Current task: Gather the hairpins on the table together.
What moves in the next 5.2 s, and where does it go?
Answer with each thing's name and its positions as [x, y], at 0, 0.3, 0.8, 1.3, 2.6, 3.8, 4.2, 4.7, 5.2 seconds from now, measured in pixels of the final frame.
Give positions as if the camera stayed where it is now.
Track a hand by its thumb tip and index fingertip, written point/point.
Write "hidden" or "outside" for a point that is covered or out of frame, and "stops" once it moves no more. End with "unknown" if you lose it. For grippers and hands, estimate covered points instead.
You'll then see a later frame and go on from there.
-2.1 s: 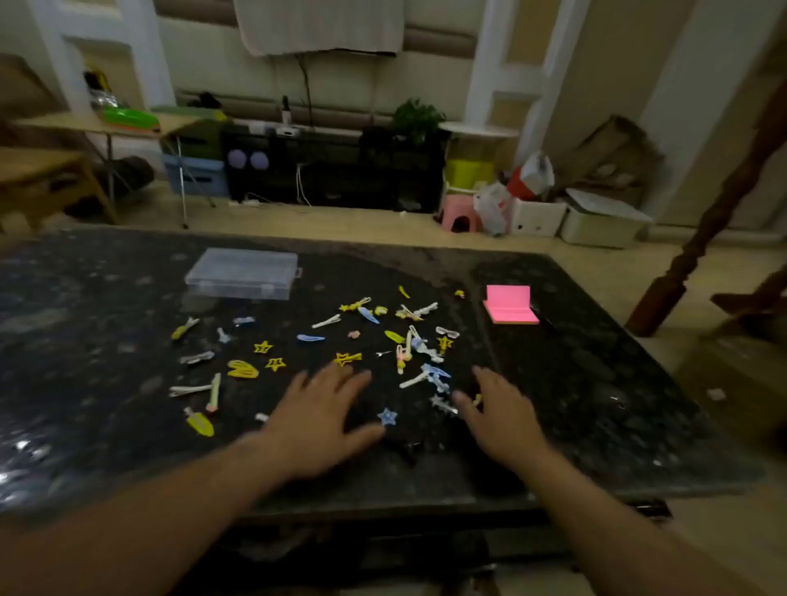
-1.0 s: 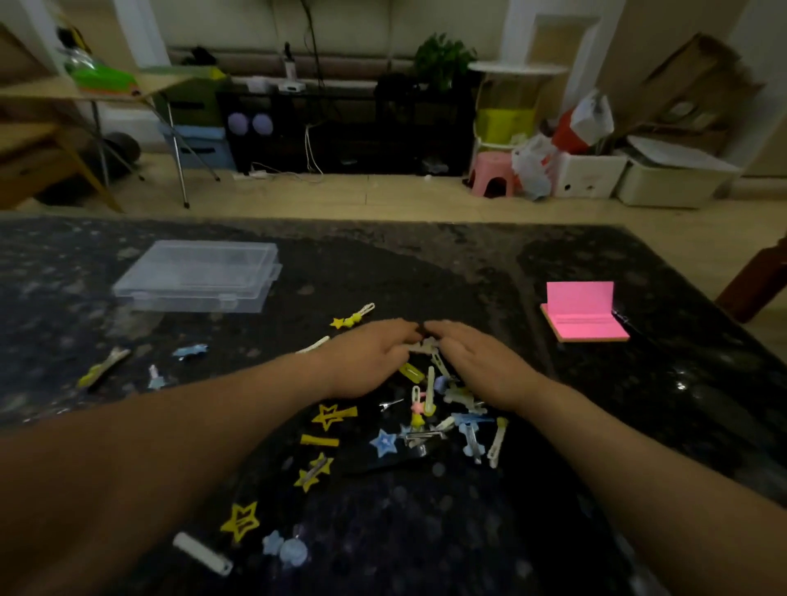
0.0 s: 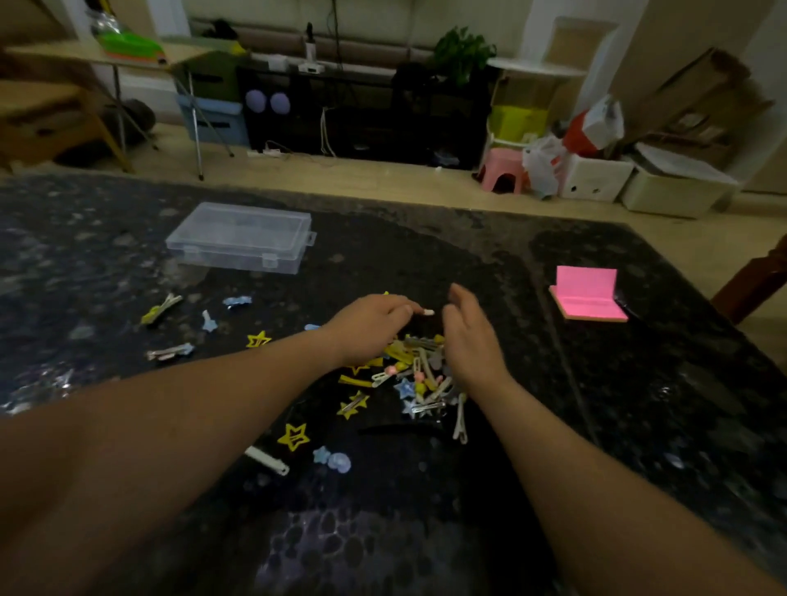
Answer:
pile of assorted hairpins: [406, 371] [397, 368] [395, 376] [406, 384] [371, 361] [330, 373] [311, 379] [331, 372] [340, 380]
left hand: [408, 308]/[422, 312] [375, 282]/[386, 279] [380, 303]/[390, 286] [390, 336]/[407, 324] [380, 413]/[365, 330] [309, 331]/[333, 320] [170, 349]/[197, 325] [292, 347]/[288, 328] [326, 339]/[345, 329]
right hand: [449, 308]/[452, 290] [431, 317]/[410, 332] [435, 335]/[434, 328] [443, 334]/[437, 328] [383, 369]/[394, 340] [341, 323]/[340, 307] [357, 352]/[371, 327] [346, 368]/[360, 341] [354, 360]/[353, 337]

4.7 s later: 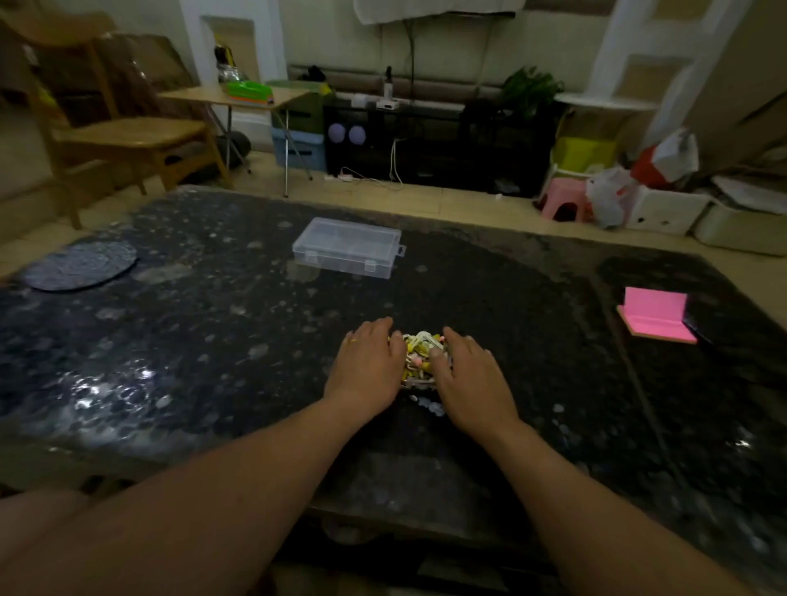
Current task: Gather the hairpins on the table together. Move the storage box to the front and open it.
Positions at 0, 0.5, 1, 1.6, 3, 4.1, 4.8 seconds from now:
clear plastic storage box: [348, 247] [348, 247] [348, 247] [348, 247] [465, 305] [456, 296] [457, 294]
pile of assorted hairpins: [422, 359] [429, 366] [426, 375] [425, 376] [432, 381] stops
left hand: [395, 333]/[388, 320] [423, 329]/[434, 325] [421, 328]/[433, 326] [407, 317]/[422, 315] [444, 330]/[417, 274] [414, 261]/[405, 280] [367, 343]/[361, 314]
right hand: [436, 355]/[445, 336] [444, 348]/[441, 331] [440, 349]/[442, 329] [447, 326]/[434, 326] [486, 335]/[527, 305] [498, 324]/[507, 321] [496, 329]/[491, 326]

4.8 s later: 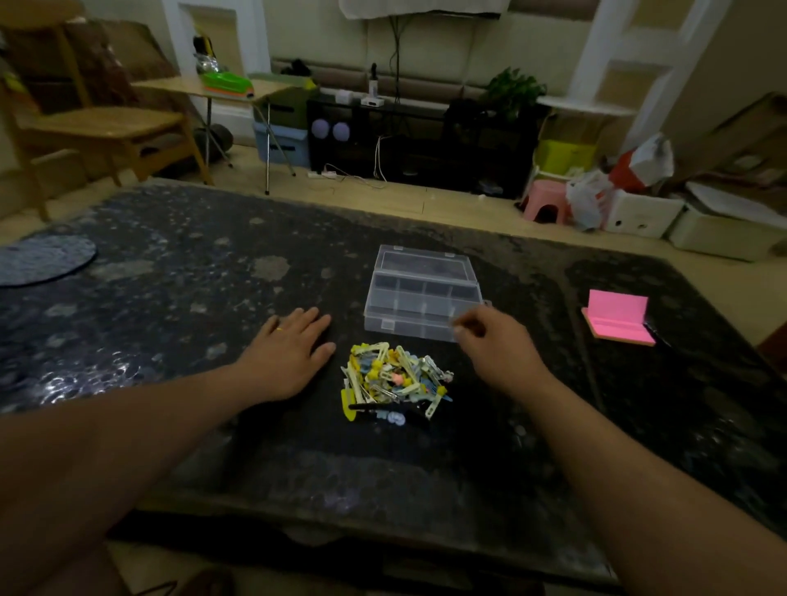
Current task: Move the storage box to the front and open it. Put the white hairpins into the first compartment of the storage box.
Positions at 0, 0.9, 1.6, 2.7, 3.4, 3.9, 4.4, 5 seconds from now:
white hairpin: hidden hidden hidden hidden [421, 349] [422, 341] [382, 265] [376, 291]
left hand: [331, 343]/[327, 314] [355, 340]/[354, 332] [373, 354]/[380, 336] [367, 330]/[370, 316] [362, 325]/[379, 315] [364, 327]/[378, 318] stops
right hand: [458, 331]/[454, 327] [444, 364]/[432, 353] [428, 356]/[424, 356] [416, 348]/[422, 363] [429, 353]/[425, 336] [429, 351]/[426, 349] [379, 266]/[384, 273] [378, 292]/[391, 295]

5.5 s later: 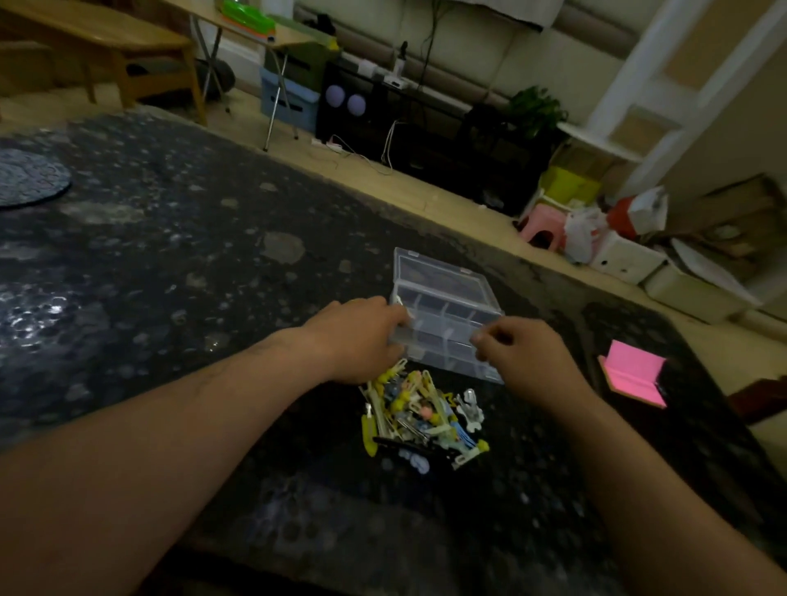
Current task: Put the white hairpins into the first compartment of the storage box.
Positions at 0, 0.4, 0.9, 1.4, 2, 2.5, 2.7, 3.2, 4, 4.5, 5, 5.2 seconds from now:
white hairpin: [470, 402] [469, 402] [461, 401] [470, 387] [408, 297] [403, 303] [403, 303] [403, 303] [403, 303] hidden hidden hidden
white hairpin: hidden hidden hidden [472, 423] [472, 423] [472, 423] [472, 423] [476, 396] [483, 351] [404, 296] [401, 304] [401, 304]
left hand: [406, 344]/[410, 320] [395, 349]/[405, 325] [394, 349]/[401, 331] [399, 354]/[401, 334] [399, 357]/[393, 341] [402, 352]/[406, 322] [403, 342]/[408, 310] [402, 354]/[407, 335] [400, 361]/[396, 337] [402, 361]/[398, 336] [403, 361]/[400, 334] [403, 358]/[408, 328]
right hand: [475, 333]/[476, 350] [465, 395]/[477, 415] [464, 399]/[475, 414] [467, 381]/[471, 392] [405, 293]/[414, 311] [429, 288]/[427, 306] [461, 292]/[459, 306] [461, 404]/[462, 397] [477, 357]/[476, 350] [404, 290]/[409, 297] [417, 290]/[417, 300] [449, 288]/[449, 301]

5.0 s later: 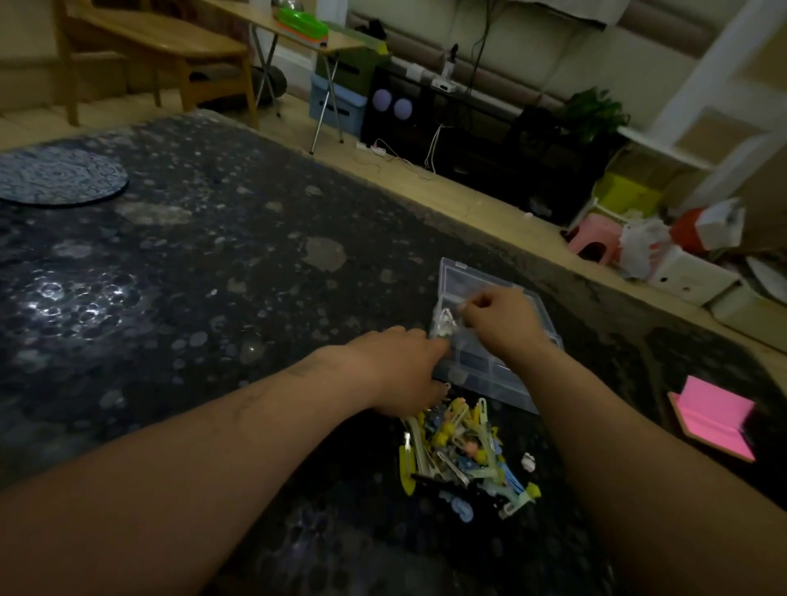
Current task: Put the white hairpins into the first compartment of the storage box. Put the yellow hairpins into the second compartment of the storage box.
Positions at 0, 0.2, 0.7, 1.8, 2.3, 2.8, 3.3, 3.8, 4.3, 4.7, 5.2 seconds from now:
white hairpin: hidden hidden hidden [501, 306] [445, 318] [446, 317] hidden hidden hidden hidden hidden
cream hairpin with yellow decoration: hidden hidden hidden hidden hidden hidden hidden hidden [493, 418] [511, 367] [465, 326]
left hand: [447, 388]/[444, 356] [448, 384]/[453, 350] [456, 373]/[453, 355] [447, 378]/[444, 357] [445, 382]/[440, 359] [449, 374]/[454, 339] [448, 382]/[459, 349] [444, 387]/[453, 351] stops
right hand: [464, 307]/[463, 318] [502, 308]/[501, 323] [484, 431]/[503, 429] [492, 307]/[495, 313] [451, 309]/[461, 327] [483, 301]/[483, 321] [481, 430]/[489, 434] [500, 411]/[504, 427] [497, 432]/[505, 443] [505, 371]/[509, 373] [472, 326]/[475, 334]

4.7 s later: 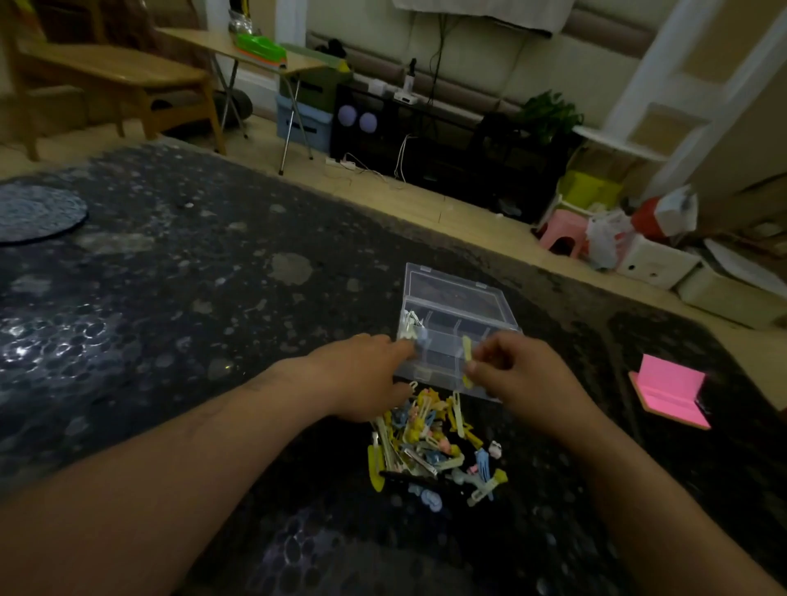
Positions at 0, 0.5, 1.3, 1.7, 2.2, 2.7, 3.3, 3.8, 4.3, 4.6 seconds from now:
cream hairpin with yellow decoration: [467, 360] [430, 326] [425, 338] [425, 338] hidden hidden hidden hidden hidden hidden
white hairpin: [459, 413] [459, 413] [459, 413] [454, 405] [461, 385] [423, 326] [413, 329] hidden hidden hidden
yellow hairpin: hidden hidden hidden hidden [459, 424] [459, 424] [459, 424] [457, 422] [461, 418] [475, 341]
left hand: [412, 387]/[416, 351] [411, 388]/[413, 353] [395, 371]/[396, 357] [398, 367]/[393, 374] [401, 368]/[394, 376] [407, 372]/[395, 369] [407, 374]/[398, 371] [396, 375]/[393, 376] stops
right hand: [465, 365]/[469, 366] [438, 326]/[442, 334] [480, 393]/[471, 402] [460, 403]/[470, 418] [462, 384]/[459, 378] [438, 325]/[437, 329] [472, 312]/[473, 322] [473, 423]/[485, 434] [480, 433]/[480, 432] [474, 329]/[481, 333]

